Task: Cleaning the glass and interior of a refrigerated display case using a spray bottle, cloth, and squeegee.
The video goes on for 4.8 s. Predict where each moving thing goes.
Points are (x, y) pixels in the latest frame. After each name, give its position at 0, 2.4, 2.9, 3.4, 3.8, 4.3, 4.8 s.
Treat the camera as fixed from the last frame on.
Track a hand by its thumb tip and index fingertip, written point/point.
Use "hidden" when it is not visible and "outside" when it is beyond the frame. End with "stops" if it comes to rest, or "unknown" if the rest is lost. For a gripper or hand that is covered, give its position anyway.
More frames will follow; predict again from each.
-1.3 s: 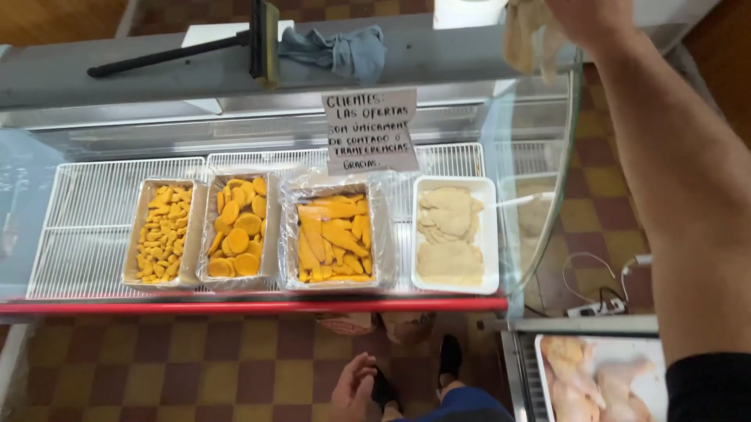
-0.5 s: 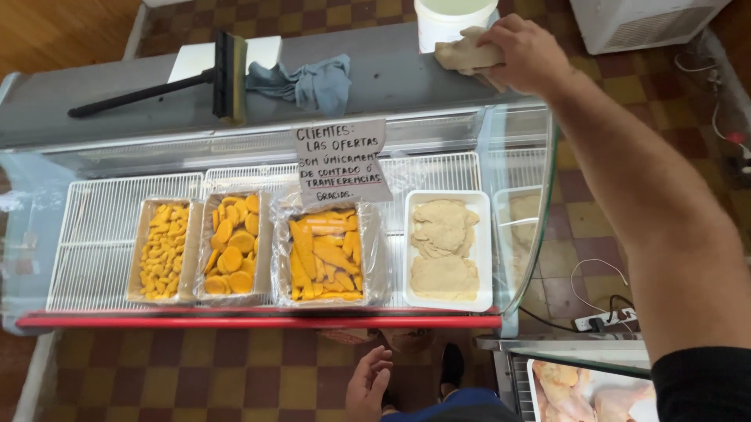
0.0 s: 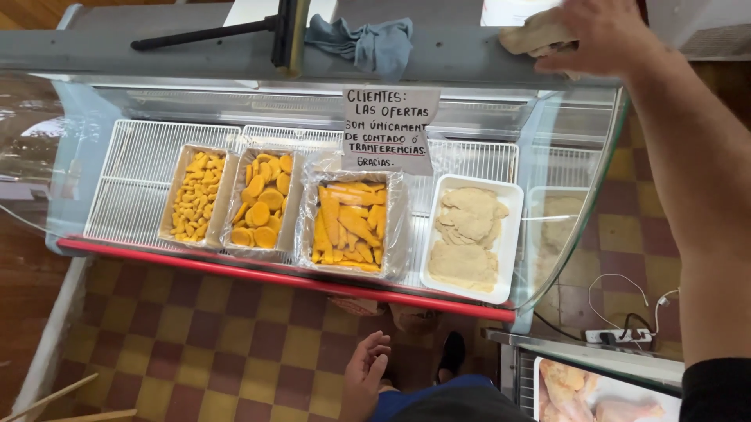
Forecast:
spray bottle with blue liquid: hidden hidden outside outside (122, 335) (64, 279) outside
left hand: (382, 355)/(383, 334) outside outside outside/(152, 413) (138, 352)/(162, 345) (67, 329)/(88, 329) (12, 316)/(35, 314)

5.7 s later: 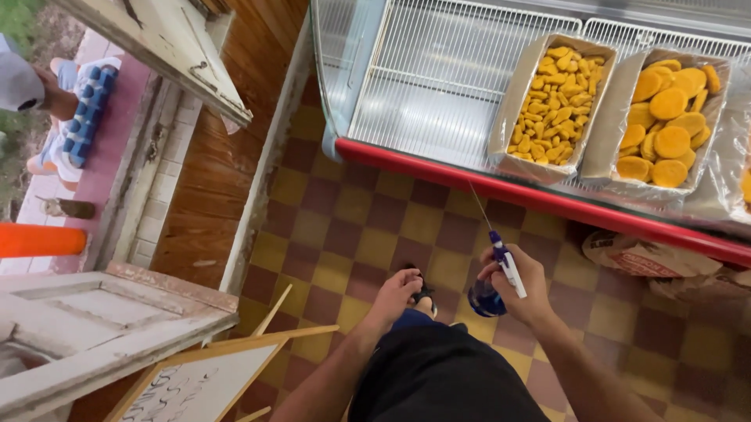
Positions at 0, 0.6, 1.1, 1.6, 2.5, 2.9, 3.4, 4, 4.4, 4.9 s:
spray bottle with blue liquid: (493, 285) (496, 335) (505, 367) (544, 395) outside outside outside outside outside outside
left hand: (419, 283)/(418, 273) (416, 308)/(413, 297) (417, 330)/(415, 316) (430, 339)/(430, 325) (443, 344)/(444, 329) (458, 345)/(458, 328) (475, 354)/(476, 336) (498, 357)/(503, 343) (508, 361)/(515, 345) (524, 366)/(530, 351)
right hand: (495, 275)/(484, 263) (495, 328)/(483, 311) (497, 353)/(493, 343) (547, 382)/(541, 363) (573, 420)/(570, 401) outside outside outside outside outside

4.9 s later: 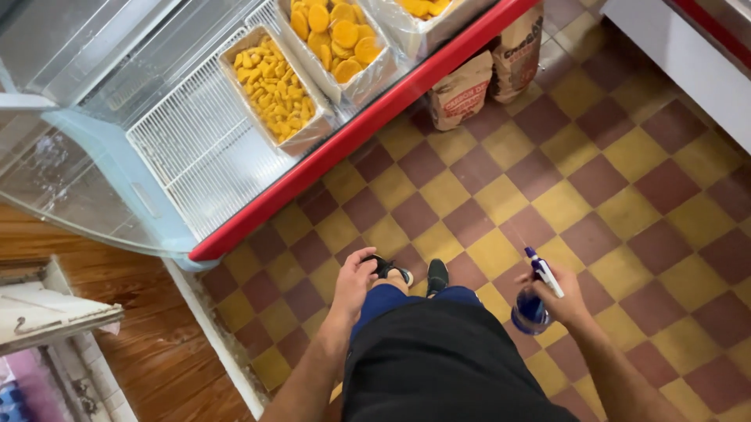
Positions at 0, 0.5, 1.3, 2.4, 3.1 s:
spray bottle with blue liquid: (534, 299) (569, 271) (622, 160) outside outside
left hand: (373, 264)/(374, 250) (395, 243)/(398, 230) (448, 117)/(454, 109) (551, 80)/(548, 70) (566, 83)/(563, 71)
right hand: (526, 283)/(524, 275) (576, 256)/(573, 248) (645, 147)/(635, 142) outside outside

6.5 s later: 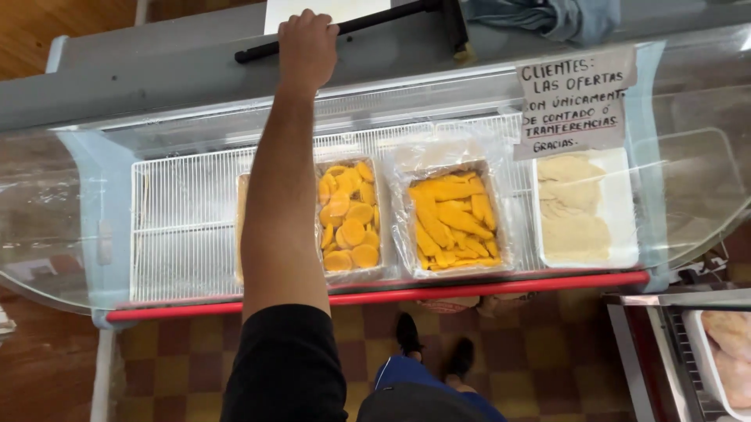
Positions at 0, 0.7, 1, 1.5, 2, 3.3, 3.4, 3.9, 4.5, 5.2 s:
black squeegee with sponge head: (399, 13) (424, 190) (365, 203) (296, 155) (1, 180) (379, 203) (337, 214) (21, 256) (226, 272) (165, 306)
left hand: (327, 25)/(325, 40) (445, 279)/(438, 267) (397, 332)/(394, 311) (265, 342)/(265, 334) (130, 351)/(136, 341) (156, 369)/(165, 358) (151, 376)/(158, 365) (77, 416)/(90, 404) outside outside
right hand: (687, 365)/(696, 339) (431, 254)/(424, 246) (423, 233)/(425, 233) (334, 168)/(347, 159) (20, 179)/(57, 178) (404, 225)/(419, 229) (356, 232)/(377, 231) (45, 259)/(76, 254) (235, 287)/(254, 290) (173, 312)/(194, 308)

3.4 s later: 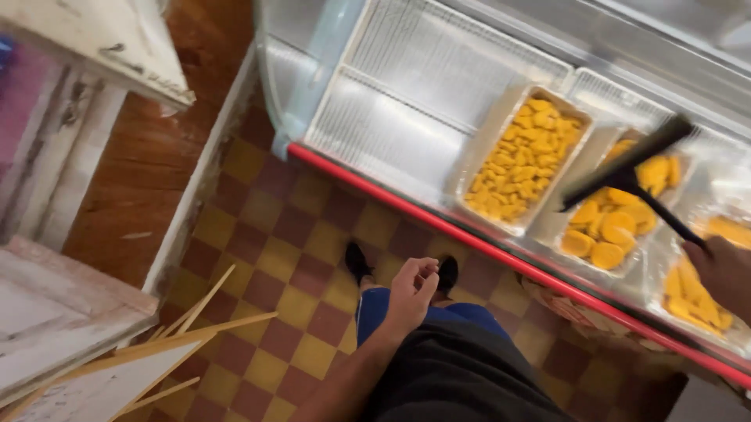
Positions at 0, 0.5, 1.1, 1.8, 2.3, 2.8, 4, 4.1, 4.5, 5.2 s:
black squeegee with sponge head: (651, 204) (319, 46) (481, 186) (385, 178) (377, 188) (396, 199) (527, 220) (602, 271) (624, 235) outside
left hand: (433, 276)/(437, 267) (323, 262)/(331, 254) (309, 282)/(313, 267) (326, 303)/(333, 288) (319, 321)/(326, 308) (334, 330)/(343, 317) (396, 333)/(405, 321) (420, 340)/(428, 327) (506, 387)/(515, 375) (534, 335)/(543, 322)
right hand: (681, 243)/(704, 256) (352, 69)/(378, 81) (503, 216)/(525, 233) (401, 192)/(419, 200) (393, 204)/(403, 214) (413, 215)/(422, 219) (545, 244)/(558, 249) (620, 295)/(631, 305) (643, 259)/(656, 276) outside

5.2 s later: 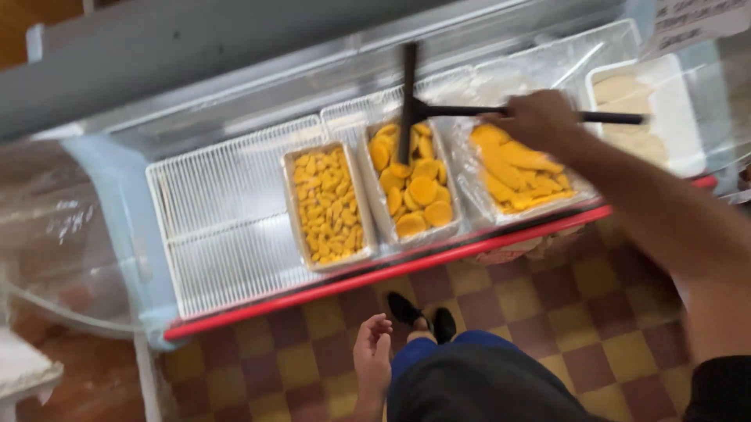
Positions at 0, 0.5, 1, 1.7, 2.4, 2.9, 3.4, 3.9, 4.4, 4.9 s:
black squeegee with sponge head: (458, 111) (490, 65) (593, 108) (486, 141) (477, 212) (627, 195) (414, 266) (630, 207) (612, 189) outside
left hand: (384, 336)/(385, 319) (429, 302)/(429, 286) (504, 295)/(504, 279) (516, 300)/(517, 282) (508, 333)/(508, 317) (462, 404)/(459, 388) (483, 421)/(479, 404) (570, 388)/(565, 372) (668, 347)/(663, 332) (643, 321)/(638, 304)
right hand: (480, 121)/(509, 125) (515, 71)/(551, 87) (609, 132)/(610, 165) (516, 149)/(538, 150) (498, 212)/(519, 208) (641, 204)/(667, 212) (430, 269)/(440, 261) (650, 209)/(670, 206) (638, 199)/(648, 195) outside

